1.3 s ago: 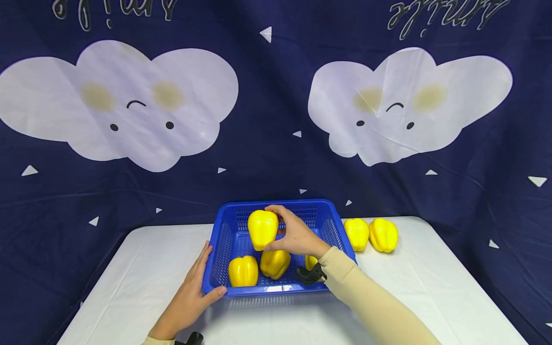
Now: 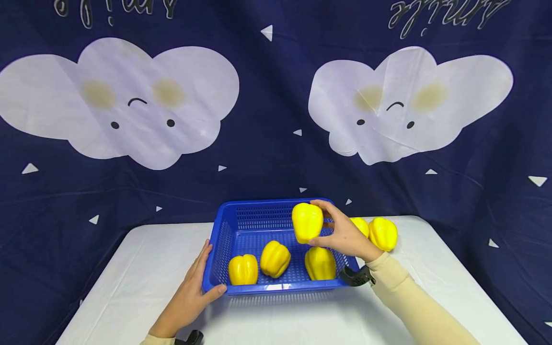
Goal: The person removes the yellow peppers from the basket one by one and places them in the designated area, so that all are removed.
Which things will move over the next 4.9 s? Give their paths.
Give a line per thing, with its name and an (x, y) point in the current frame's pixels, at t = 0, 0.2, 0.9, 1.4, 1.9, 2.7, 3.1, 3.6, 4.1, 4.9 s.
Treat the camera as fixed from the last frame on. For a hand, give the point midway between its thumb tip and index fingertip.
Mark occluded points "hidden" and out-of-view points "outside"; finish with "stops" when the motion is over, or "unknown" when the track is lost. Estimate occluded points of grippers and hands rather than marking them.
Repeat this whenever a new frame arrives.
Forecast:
yellow bell pepper: (307, 222) (313, 222) (338, 223) (352, 222) (367, 220) (388, 216) (398, 217) (408, 220) (414, 222) (413, 231)
right hand: (310, 222) (316, 222) (342, 222) (356, 222) (372, 220) (394, 216) (403, 217) (415, 220) (420, 222) (420, 231)

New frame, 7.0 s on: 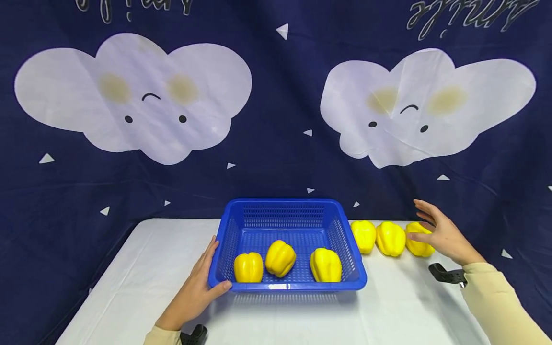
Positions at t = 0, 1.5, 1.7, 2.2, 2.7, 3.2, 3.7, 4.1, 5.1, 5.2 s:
right hand: (413, 218) (307, 224) (297, 226) (284, 227) (277, 231) (276, 246) (274, 256) (275, 259) (284, 258) (285, 257)

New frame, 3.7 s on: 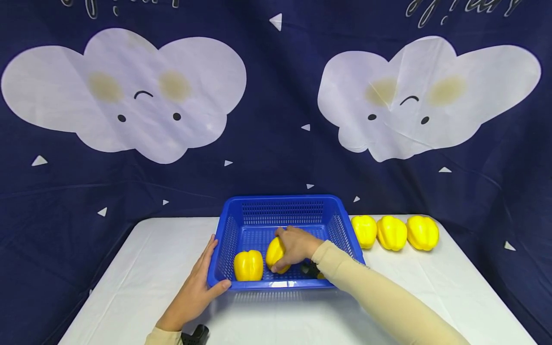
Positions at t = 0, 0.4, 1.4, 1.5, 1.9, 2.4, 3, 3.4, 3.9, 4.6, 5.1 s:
yellow bell pepper: (279, 255) (280, 255) (284, 253) (284, 253) (285, 247) (285, 240) (291, 238) (302, 236) (319, 237) (345, 242) (362, 247)
right hand: (274, 253) (274, 257) (284, 255) (285, 255) (285, 248) (288, 240) (295, 237) (307, 234) (327, 237) (354, 243) (373, 246)

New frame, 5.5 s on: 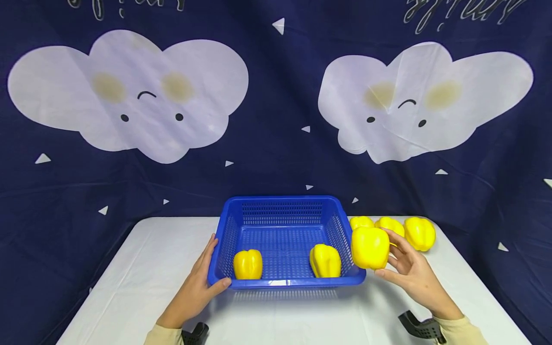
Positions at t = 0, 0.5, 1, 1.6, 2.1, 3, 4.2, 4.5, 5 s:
yellow bell pepper: (370, 247) (380, 250) (382, 252) (376, 260) (373, 261) stops
right hand: (381, 250) (390, 254) (393, 254) (386, 260) (382, 262) (378, 262) (387, 248) (382, 238) (354, 228)

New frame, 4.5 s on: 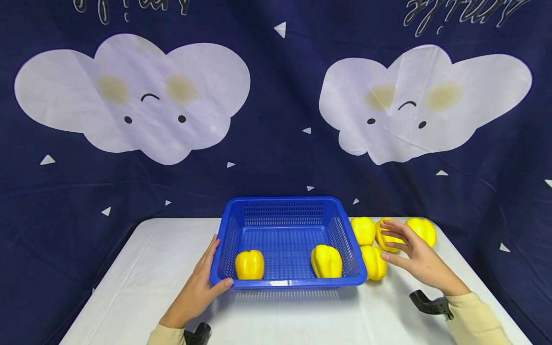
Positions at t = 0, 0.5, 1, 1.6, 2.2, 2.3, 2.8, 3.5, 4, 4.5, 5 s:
right hand: (383, 239) (355, 228) (325, 219) (295, 214) (271, 226) (268, 227) (254, 241) (251, 257) (249, 263) (247, 267) (247, 269)

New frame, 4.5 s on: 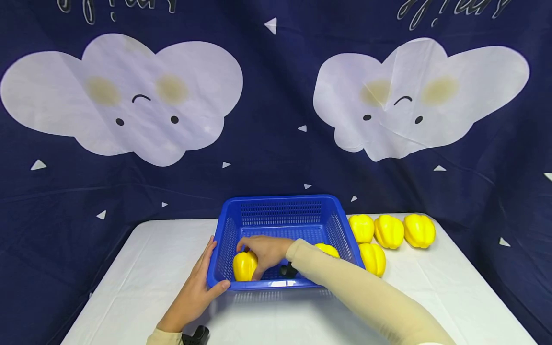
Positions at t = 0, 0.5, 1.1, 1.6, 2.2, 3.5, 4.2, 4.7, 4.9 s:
yellow bell pepper: (246, 265) (244, 266) (243, 263) (247, 254) (258, 247) (297, 251) (323, 251) (339, 252) (347, 250)
right hand: (245, 268) (245, 269) (243, 267) (246, 255) (259, 247) (300, 251) (327, 251) (342, 251) (352, 250)

